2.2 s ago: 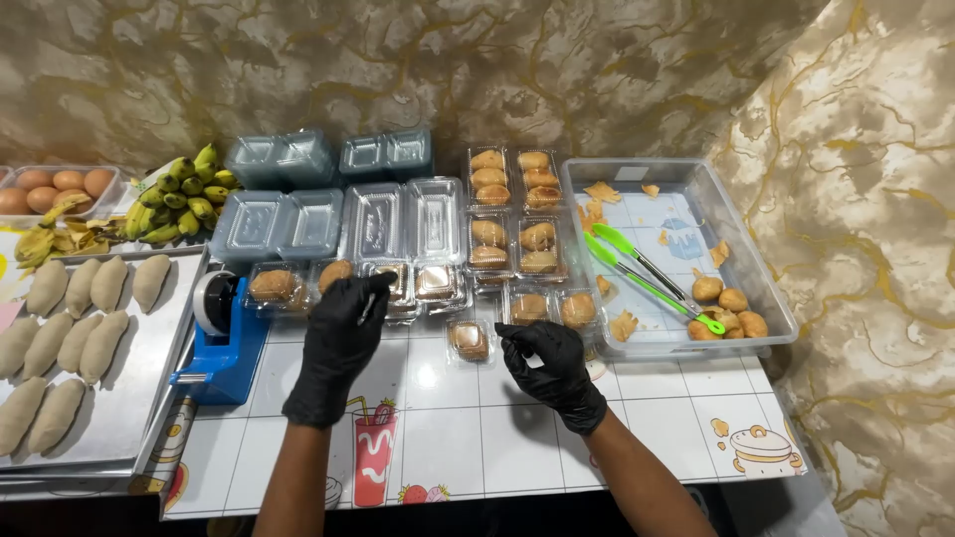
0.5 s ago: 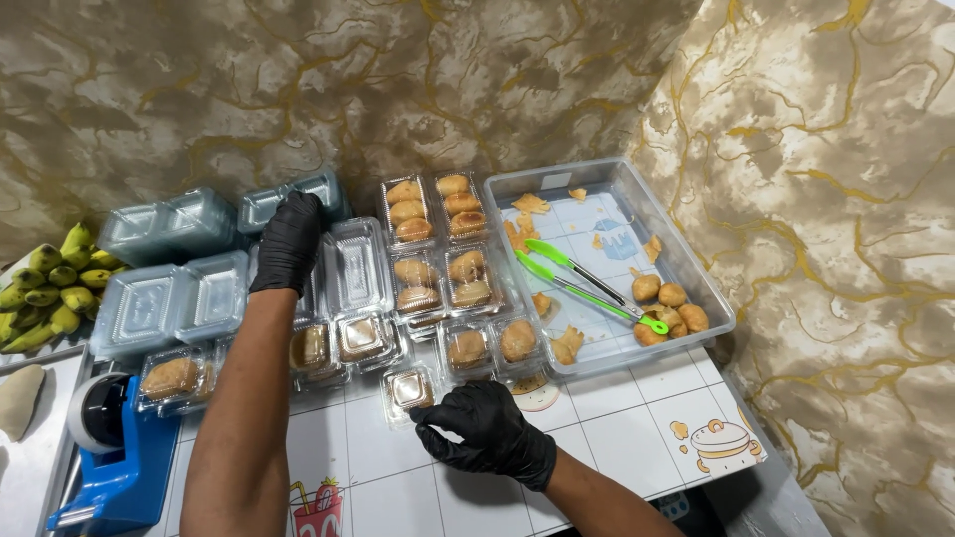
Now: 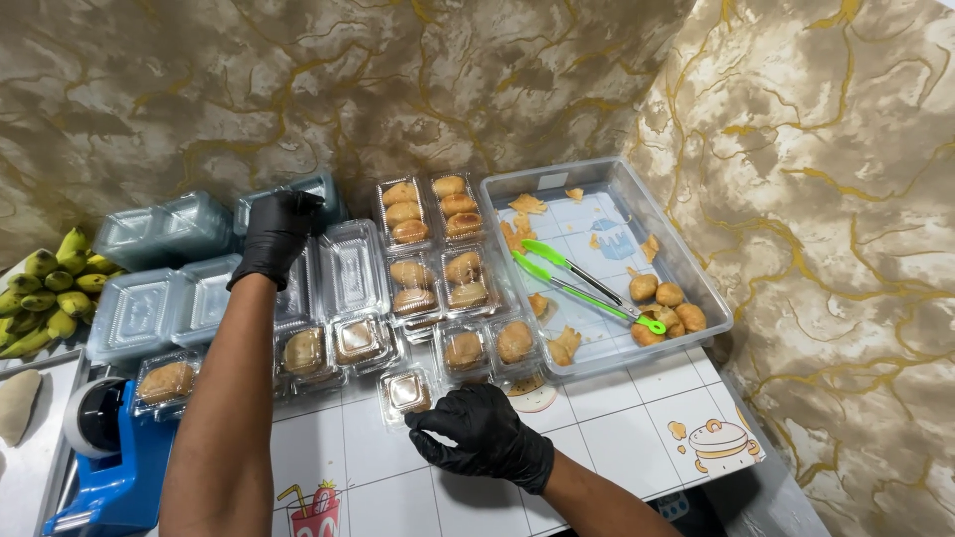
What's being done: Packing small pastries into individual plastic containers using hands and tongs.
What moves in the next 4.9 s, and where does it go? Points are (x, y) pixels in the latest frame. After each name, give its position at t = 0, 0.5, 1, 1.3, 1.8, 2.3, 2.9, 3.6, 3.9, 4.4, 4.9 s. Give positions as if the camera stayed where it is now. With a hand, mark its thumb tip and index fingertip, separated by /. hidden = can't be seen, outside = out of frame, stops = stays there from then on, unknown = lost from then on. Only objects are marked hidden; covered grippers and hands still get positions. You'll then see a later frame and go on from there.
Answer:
small clear clamshell container: hidden hidden hidden hidden (293, 199) (317, 257) (416, 358) (424, 365) (436, 359) (434, 379) (459, 373)
left hand: (323, 216)/(323, 201) (313, 218)/(323, 200) (321, 207)/(318, 213) (321, 223)/(330, 222) (310, 207)/(312, 205) (357, 297)/(372, 287) (413, 406)/(430, 394) (414, 390)/(397, 387) (430, 396)/(410, 386) (404, 384)/(401, 392) (280, 333)/(284, 346)
right hand: (415, 426)/(409, 415) (412, 429)/(408, 414) (408, 434)/(408, 418) (409, 434)/(408, 420) (415, 440)/(415, 424) (453, 392)/(452, 360) (456, 363)/(470, 350) (454, 363)/(465, 356) (461, 359)/(470, 352) (464, 371)/(465, 355) (480, 367)/(479, 363)

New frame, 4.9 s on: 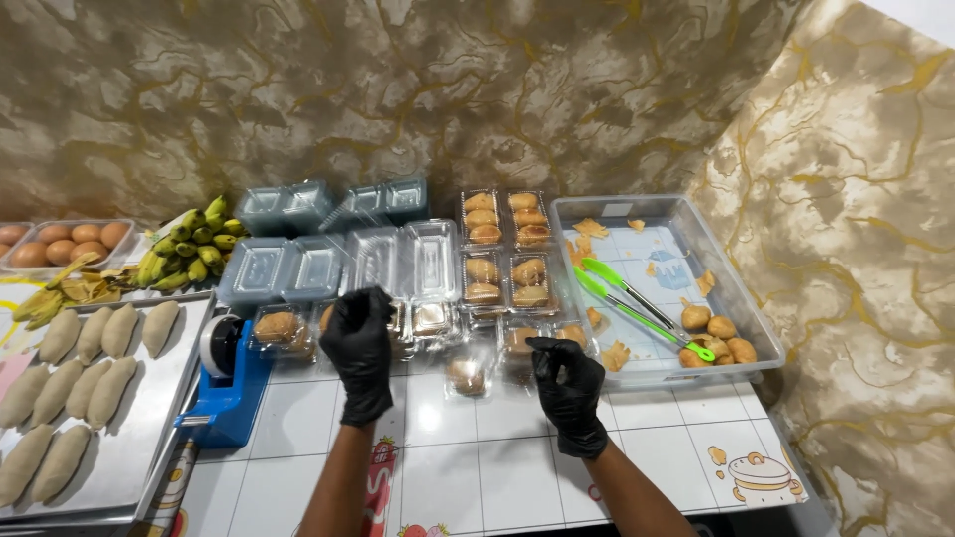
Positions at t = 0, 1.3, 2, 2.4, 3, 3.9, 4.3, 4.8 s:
green-tipped metal tongs: (640, 307) (640, 307) (640, 307) (640, 307) (642, 304) (759, 234) (825, 284) (824, 293)
small clear clamshell container: (516, 349) (523, 349) (483, 353) (469, 349) (470, 352) stops
small clear clamshell container: (363, 257) (382, 200) stops
left hand: (378, 289)/(379, 299) (397, 309)/(421, 296) (466, 348)/(490, 357) (437, 339)/(466, 346) (445, 338)/(461, 324) (452, 337)/(470, 331) stops
right hand: (535, 347)/(535, 344) (553, 330)/(553, 327) (513, 348)/(520, 332) (572, 327)/(578, 306) (645, 326)/(657, 306) (758, 282)/(775, 271) (784, 293)/(809, 300) (786, 317)/(811, 313)

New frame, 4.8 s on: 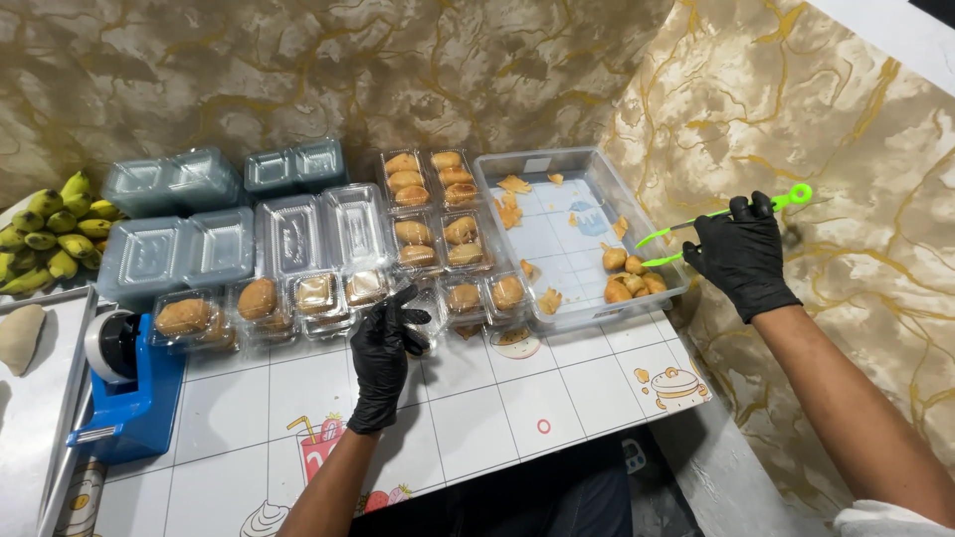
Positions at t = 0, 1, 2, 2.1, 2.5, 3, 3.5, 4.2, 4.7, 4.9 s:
green-tipped metal tongs: (716, 224) (715, 237) (712, 248) (707, 250) (706, 256) (672, 241) (650, 227) (622, 237) (656, 246) (661, 244)
right hand: (689, 248)/(708, 242) (677, 245)/(702, 232) (667, 257)/(699, 236) (671, 257)/(697, 242) (684, 249)/(702, 240) (643, 251)/(652, 230) (615, 245)/(636, 224) (599, 241)/(605, 244) (628, 239)/(632, 241) (636, 236)/(639, 242)

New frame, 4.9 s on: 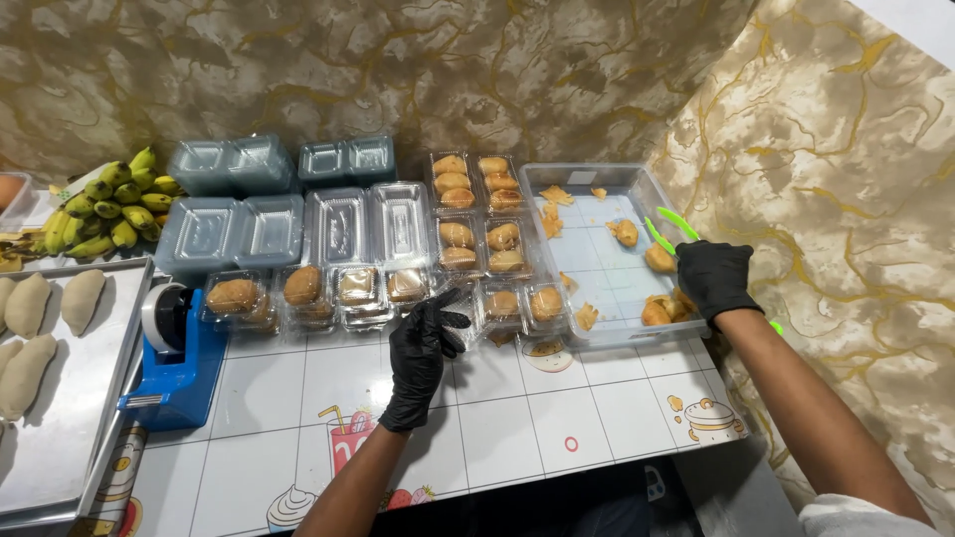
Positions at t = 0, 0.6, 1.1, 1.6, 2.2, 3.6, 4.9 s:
green-tipped metal tongs: (707, 272) (682, 279) (654, 260) (651, 243) (661, 254) (659, 257) (636, 226)
golden baked pastry: (625, 233) (625, 233) (619, 218) (604, 201) (606, 205) (606, 205) (589, 196)
left hand: (433, 305)/(449, 297) (430, 303)/(447, 298) (431, 302)/(448, 296) (429, 301)/(448, 300) (434, 298)/(453, 310) (410, 294)/(427, 299) (420, 295)/(438, 309)
right hand: (681, 260)/(683, 268) (663, 274)/(668, 282) (644, 255)/(642, 259) (636, 235)/(636, 241) (636, 251)/(636, 254) (658, 254)/(652, 254) (639, 241)/(644, 230)

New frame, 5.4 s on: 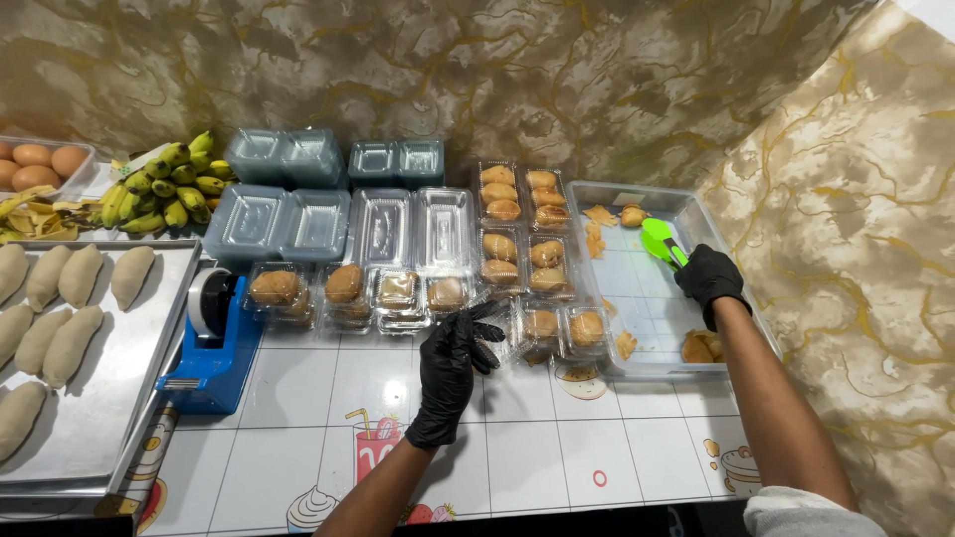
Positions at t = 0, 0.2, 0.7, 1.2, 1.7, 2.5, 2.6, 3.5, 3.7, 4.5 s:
green-tipped metal tongs: (680, 260) (673, 258) (657, 248) (654, 250) (658, 250) (688, 284) (683, 315) (614, 406) (617, 402) (637, 383)
golden baked pastry: (631, 216) (631, 216) (623, 213) (624, 215) (626, 212) (631, 215) (614, 236) (508, 353) (508, 353) (515, 350)
left hand: (467, 312)/(484, 326) (466, 313)/(482, 328) (464, 315)/(481, 322) (461, 318)/(480, 323) (463, 315)/(483, 322) (468, 312)/(492, 316) (473, 319)/(487, 323) (479, 332)/(489, 325) stops
right hand: (678, 270)/(694, 265) (659, 268)/(674, 269) (653, 255)/(662, 255) (627, 219)/(649, 261) (653, 225)/(645, 245) (681, 259)/(678, 286) (674, 287)/(676, 318) (592, 401)/(586, 413) (592, 404)/(600, 398) (620, 392)/(638, 404)

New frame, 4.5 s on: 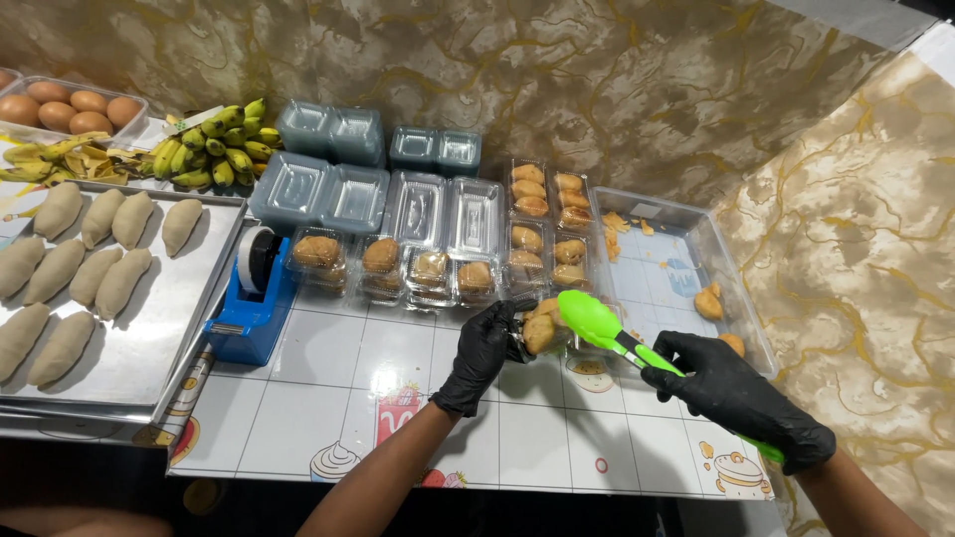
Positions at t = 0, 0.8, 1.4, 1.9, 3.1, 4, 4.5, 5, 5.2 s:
green-tipped metal tongs: (657, 365) (675, 315) (652, 304) stops
small clear clamshell container: (530, 325) (537, 323) (541, 332) (535, 329) (535, 341) (543, 330) (567, 324) (562, 335) (560, 335)
golden baked pastry: (537, 333) (542, 332) (546, 340) (540, 334) (534, 351) (543, 331) (568, 327) (561, 337) (559, 338)
left hand: (508, 308)/(519, 320) (511, 303)/(524, 323) (522, 302)/(526, 324) (528, 304)/(542, 321) (509, 320)/(527, 312) (530, 325)/(527, 307) (417, 316)/(420, 299) (228, 296)/(212, 296) (240, 300)/(231, 305)
right hand: (642, 371)/(657, 383) (675, 324)/(680, 312) (564, 341)/(560, 310) (557, 334)/(559, 315) (556, 306)/(556, 286) (551, 334)/(554, 312) (582, 326)/(571, 304) (577, 336)/(567, 314) (575, 337)/(565, 317)

